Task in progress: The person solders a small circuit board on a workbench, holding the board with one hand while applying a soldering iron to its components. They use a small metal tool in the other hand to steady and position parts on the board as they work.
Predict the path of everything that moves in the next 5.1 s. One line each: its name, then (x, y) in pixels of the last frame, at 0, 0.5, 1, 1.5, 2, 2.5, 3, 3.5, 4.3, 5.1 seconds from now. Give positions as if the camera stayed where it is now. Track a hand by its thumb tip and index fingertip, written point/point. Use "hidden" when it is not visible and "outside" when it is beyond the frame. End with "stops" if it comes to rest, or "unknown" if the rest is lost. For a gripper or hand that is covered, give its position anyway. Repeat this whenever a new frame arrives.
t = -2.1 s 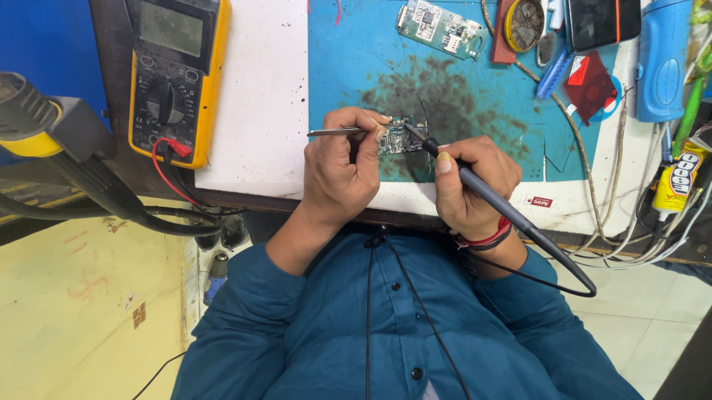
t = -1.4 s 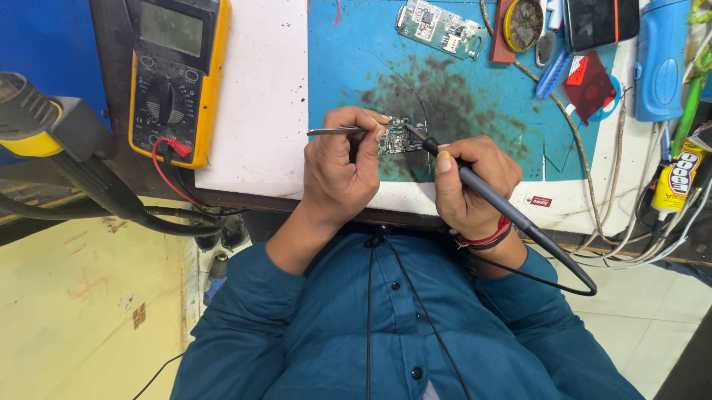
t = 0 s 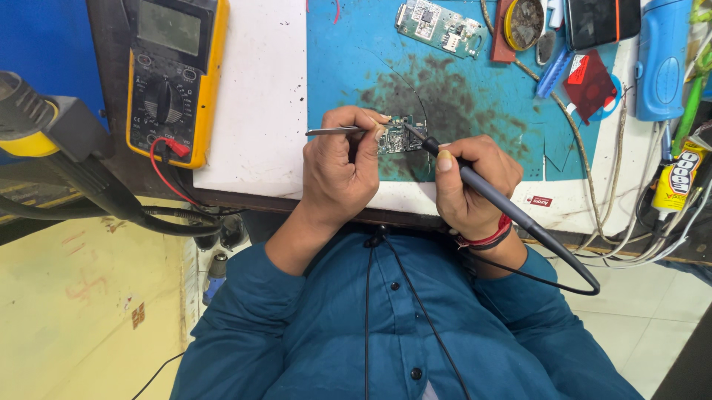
right hand: (443, 149)/(450, 154) (443, 151)/(450, 155) (442, 150)/(449, 154) (443, 149)/(450, 154) (448, 151)/(454, 155) (445, 150)/(451, 154) (443, 151)/(450, 156) (445, 149)/(452, 152) (448, 148)/(453, 151) (449, 145)/(457, 138)

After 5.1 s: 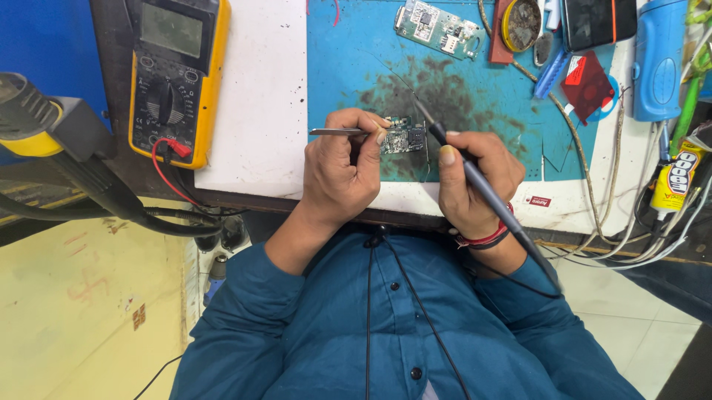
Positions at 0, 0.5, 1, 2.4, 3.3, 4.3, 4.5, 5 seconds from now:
soldering iron with grey handle: (476, 181) (439, 177) (470, 191) (471, 199) stops
right hand: (445, 145)/(454, 139) (414, 149)/(424, 134) (435, 150)/(445, 146) (428, 164)/(442, 167) stops

